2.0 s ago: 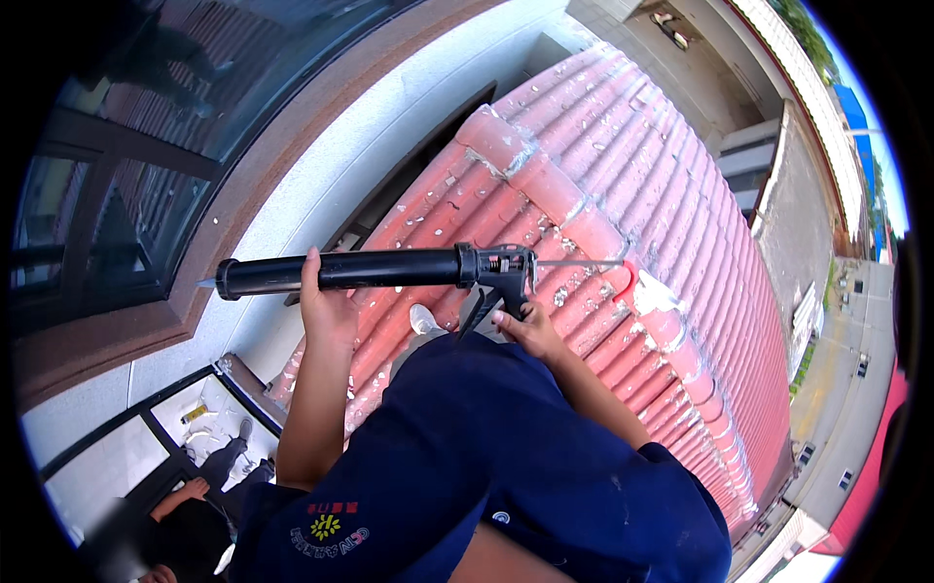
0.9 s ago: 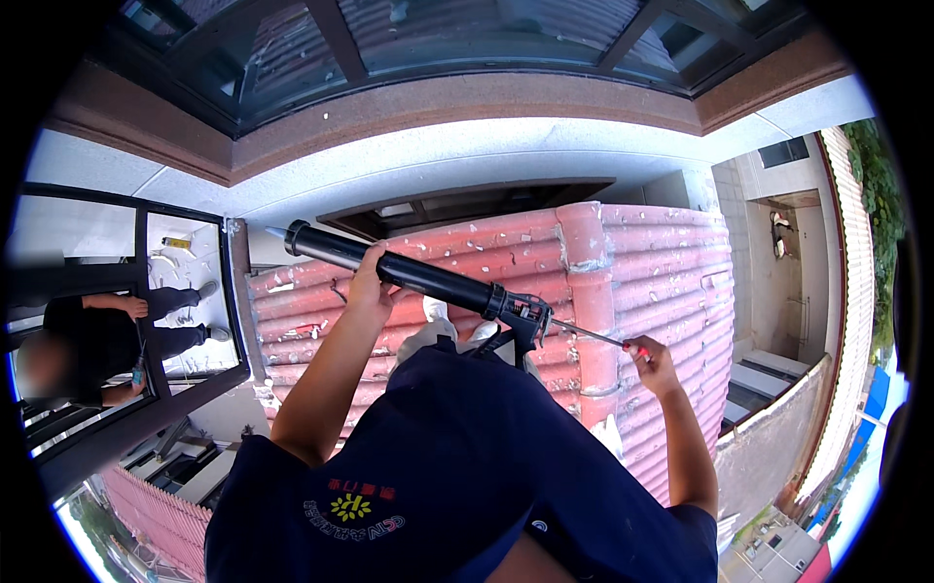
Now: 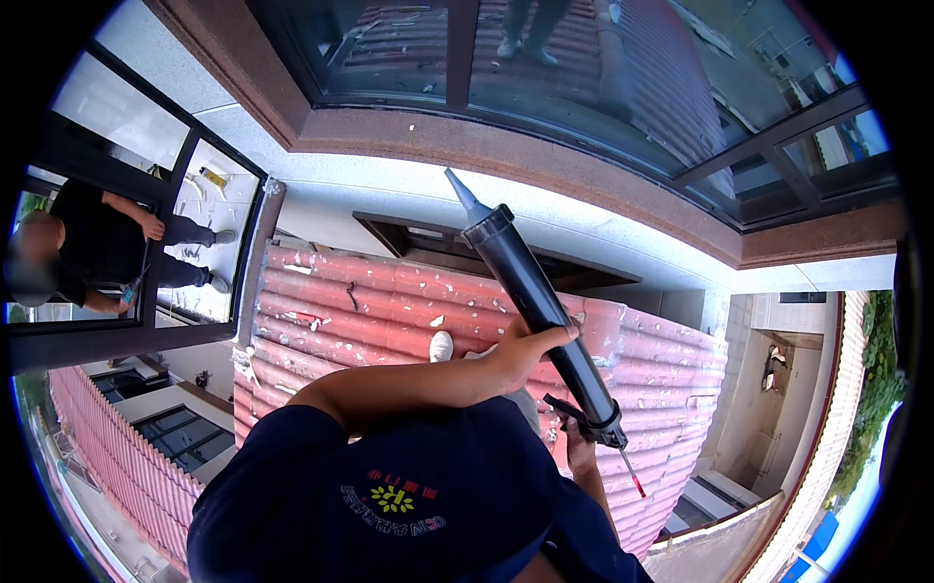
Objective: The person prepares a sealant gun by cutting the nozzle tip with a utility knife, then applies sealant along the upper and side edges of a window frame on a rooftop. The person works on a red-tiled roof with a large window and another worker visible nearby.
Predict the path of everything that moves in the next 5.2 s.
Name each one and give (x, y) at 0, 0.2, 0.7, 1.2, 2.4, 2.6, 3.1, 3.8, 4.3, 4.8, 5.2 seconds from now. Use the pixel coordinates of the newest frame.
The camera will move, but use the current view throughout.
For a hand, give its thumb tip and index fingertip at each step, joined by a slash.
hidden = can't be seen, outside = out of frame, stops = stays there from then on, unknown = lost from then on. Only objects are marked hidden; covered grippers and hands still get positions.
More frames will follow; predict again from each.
black caulking gun with red hook: (556, 332) (561, 331) (576, 354) (592, 334) (562, 355) (581, 354) (621, 346) (703, 224) hidden hidden hidden
left hand: (569, 333)/(569, 318) (579, 354)/(587, 326) (557, 312)/(572, 297) (577, 296)/(595, 280) (522, 324)/(526, 343) (463, 378)/(441, 376) (453, 387)/(427, 390) (464, 217)/(455, 211) (491, 202)/(472, 175) (493, 189)/(474, 164) (488, 188)/(470, 161)
right hand: (570, 417)/(566, 407) (572, 425)/(574, 414) (586, 461)/(585, 428) (601, 436)/(591, 420) (586, 447)/(584, 423) (603, 443)/(603, 420) (628, 435)/(633, 413) (703, 361)/(692, 330) unknown

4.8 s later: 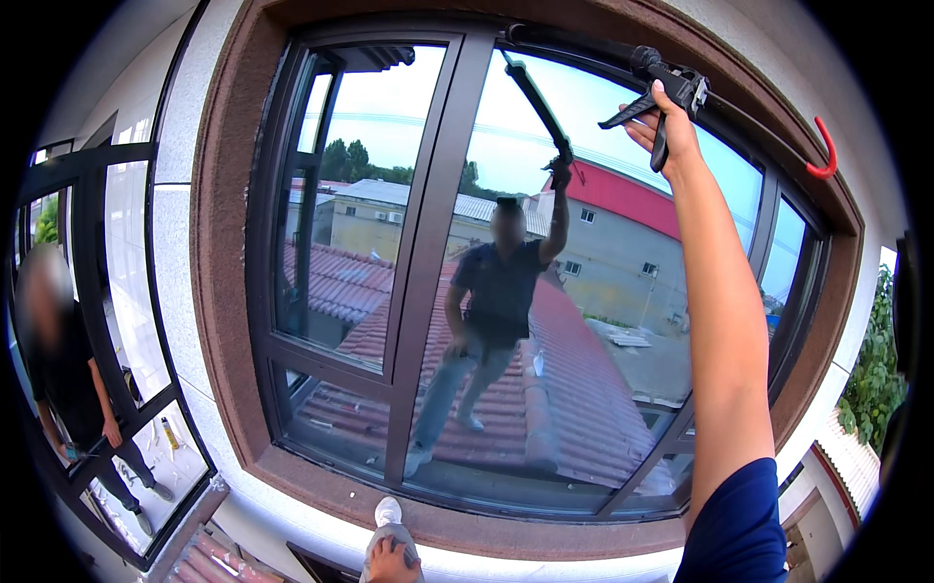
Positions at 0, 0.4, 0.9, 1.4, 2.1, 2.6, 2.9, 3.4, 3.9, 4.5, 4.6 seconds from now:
black caulking gun with red hook: (601, 51) (589, 40) (587, 47) (592, 50) (595, 56) (597, 65) (595, 76) (592, 97) (589, 127) (581, 166) (581, 168)
left hand: (420, 564)/(405, 543) (416, 563)/(401, 541) (413, 563)/(398, 542) (404, 562)/(395, 544) (403, 565)/(392, 543) (430, 503)/(417, 489) (480, 364)/(468, 351) (560, 155)/(537, 155) (572, 123)/(534, 135) (566, 148)/(510, 161) (566, 151)/(509, 163)
right hand: (653, 83)/(641, 100) (640, 58)/(626, 81) (644, 65)/(629, 96) (651, 72)/(631, 99) (659, 76)/(645, 109) (663, 84)/(655, 123) (663, 96)/(659, 138) (666, 118)/(667, 163) (664, 157)/(665, 207) (652, 210)/(656, 261) (652, 215)/(653, 264)

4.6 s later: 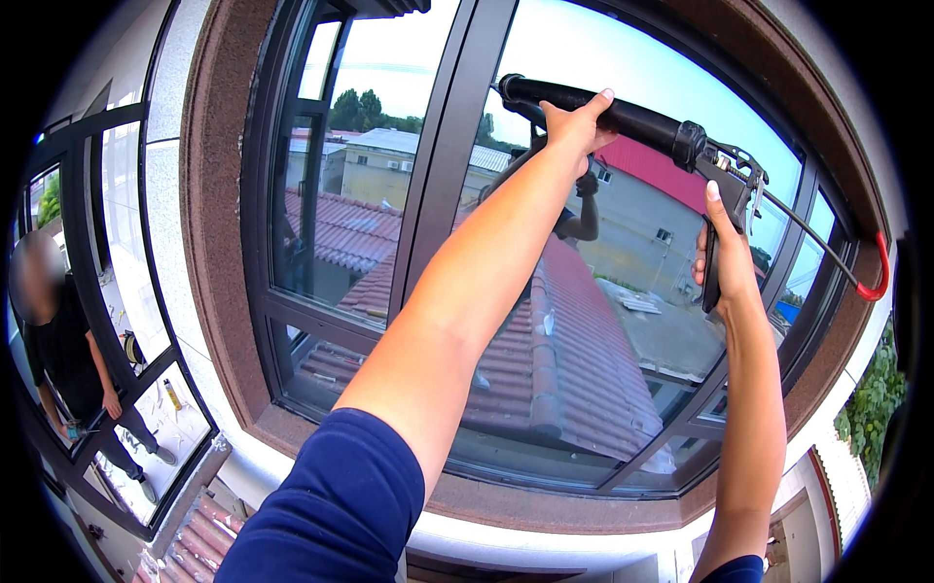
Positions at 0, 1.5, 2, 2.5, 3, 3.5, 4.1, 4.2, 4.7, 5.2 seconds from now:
black caulking gun with red hook: (628, 120) (569, 277) (546, 333) (522, 376) (511, 391) (495, 431) (473, 464) (469, 469) (456, 488) (445, 502)
left hand: (609, 98)/(538, 108) (542, 227)/(536, 240) (526, 279)/(507, 286) (509, 326)/(490, 325) (499, 343)/(484, 340) (486, 384)/(471, 380) (472, 424)/(458, 423) (468, 431)/(454, 430) (456, 453)/(445, 452) (446, 469)/(439, 470)
right hand: (713, 185)/(705, 242) (625, 373)/(617, 388) (582, 428)/(590, 425) (549, 475)/(558, 468) (534, 484)/(536, 469) (515, 507)/(516, 505) (491, 525)/(496, 524) (486, 529)/(492, 527) (471, 541)/(481, 542) (460, 551)/(468, 553)

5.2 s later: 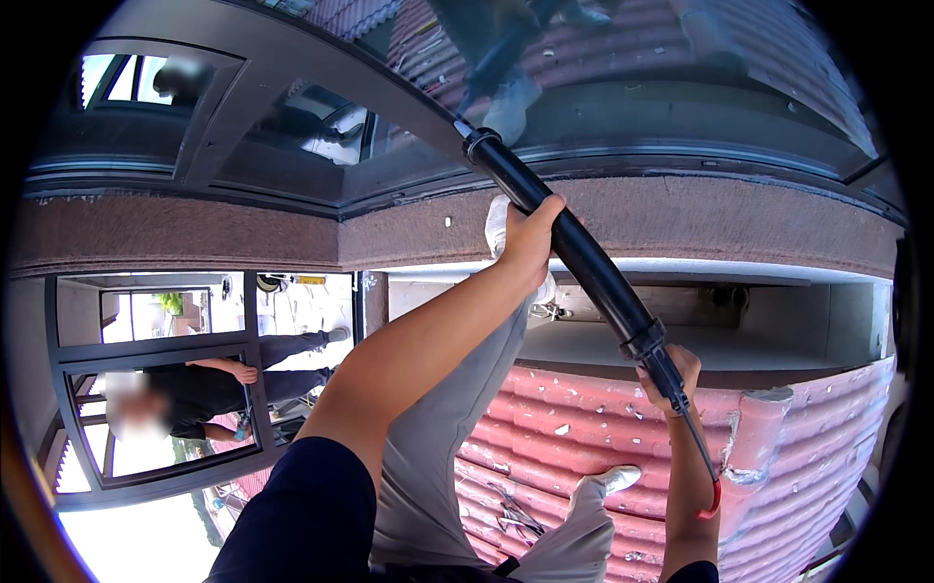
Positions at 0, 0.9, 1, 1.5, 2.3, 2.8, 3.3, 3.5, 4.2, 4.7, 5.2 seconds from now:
black caulking gun with red hook: (593, 270) (591, 278) (591, 278) (566, 285) (559, 275) (600, 253) (613, 258) (609, 266) (609, 270) (610, 268) (612, 258)
left hand: (563, 196)/(553, 200) (570, 222)/(565, 228) (570, 223)/(561, 226) (557, 227)/(554, 231) (552, 219)/(547, 223) (574, 203)/(576, 214) (598, 213)/(570, 221) (598, 220)/(568, 225) (593, 221)/(563, 224) (592, 215)/(559, 219) (588, 201)/(554, 205)
right hand: (642, 368)/(658, 364) (627, 352)/(646, 358) (627, 351)/(645, 357) (620, 405)/(634, 358) (592, 391)/(609, 347) (628, 355)/(609, 341) (655, 352)/(635, 348) (647, 359)/(625, 359) (647, 367)/(623, 370) (650, 373)/(625, 381) (660, 381)/(634, 388)

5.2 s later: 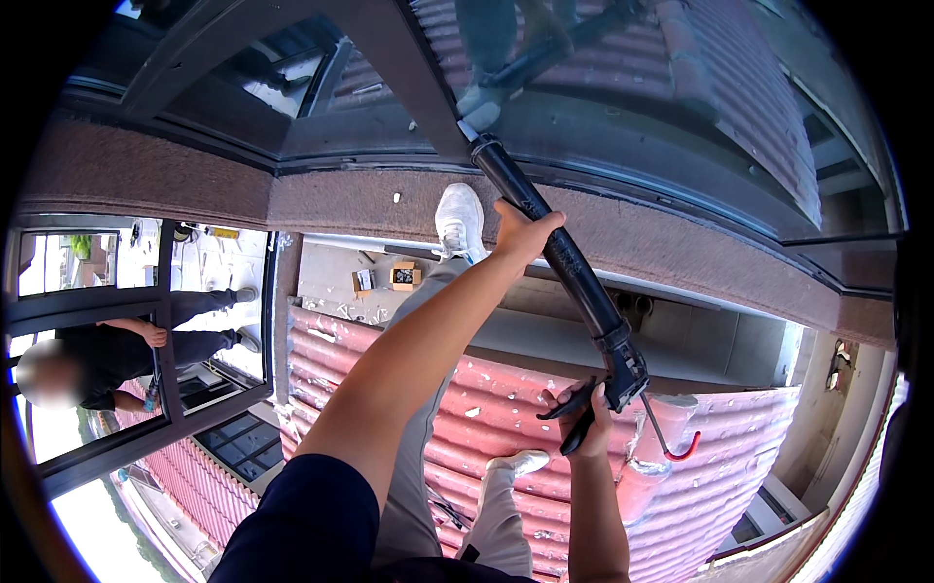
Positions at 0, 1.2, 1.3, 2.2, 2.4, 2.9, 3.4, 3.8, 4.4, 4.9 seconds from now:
black caulking gun with red hook: (575, 273) (589, 383) (576, 366) (532, 276) (530, 275) (529, 271) (523, 268) (520, 267) (516, 269) (512, 264)
left hand: (562, 215)/(524, 209) (597, 303)/(581, 315) (580, 300)/(555, 298) (532, 218)/(525, 230) (525, 214)/(522, 225) (523, 210)/(522, 221) (515, 208)/(519, 217) (511, 207)/(518, 218) stops
right hand: (603, 385)/(579, 389) (602, 522)/(627, 488) (597, 506)/(620, 465) (601, 384)/(595, 336) (594, 377)/(593, 329) (598, 369)/(595, 323) (601, 370)/(598, 325) (574, 371)/(600, 327) (573, 371)/(603, 330) (601, 360)/(612, 336)

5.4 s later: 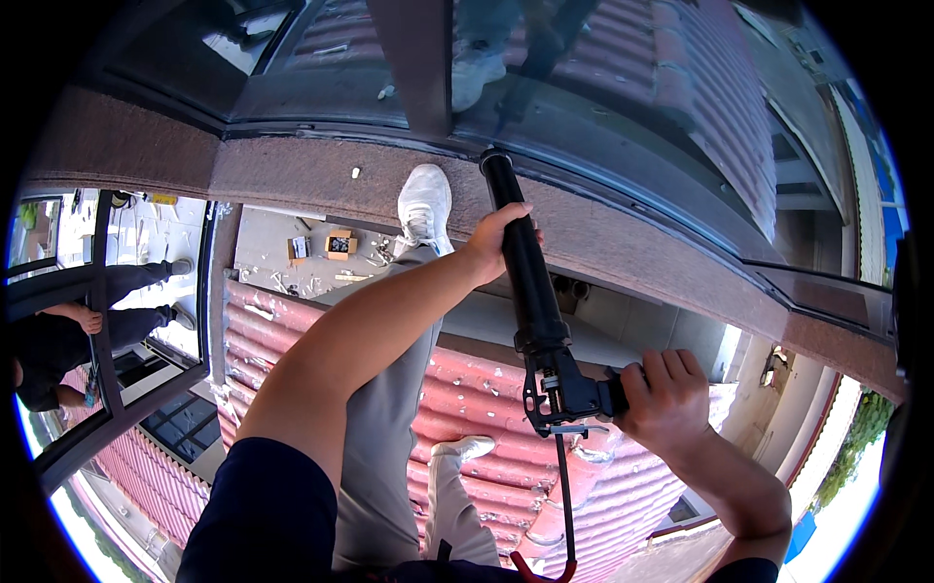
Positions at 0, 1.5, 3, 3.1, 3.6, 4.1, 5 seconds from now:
black caulking gun with red hook: (527, 274) (632, 309) (718, 344) (719, 345) (715, 344) (712, 340) (783, 373)
left hand: (528, 203)/(528, 217) (631, 244)/(630, 255) (721, 291)/(713, 296) (722, 293)/(714, 296) (724, 296)/(712, 296) (726, 305)/(712, 301) (570, 259)/(558, 247)
right hand: (620, 392)/(641, 387) (707, 415)/(716, 404) (758, 428)/(767, 423) (757, 429)/(766, 424) (719, 442)/(744, 409) (699, 438)/(713, 415) (772, 434)/(745, 426)

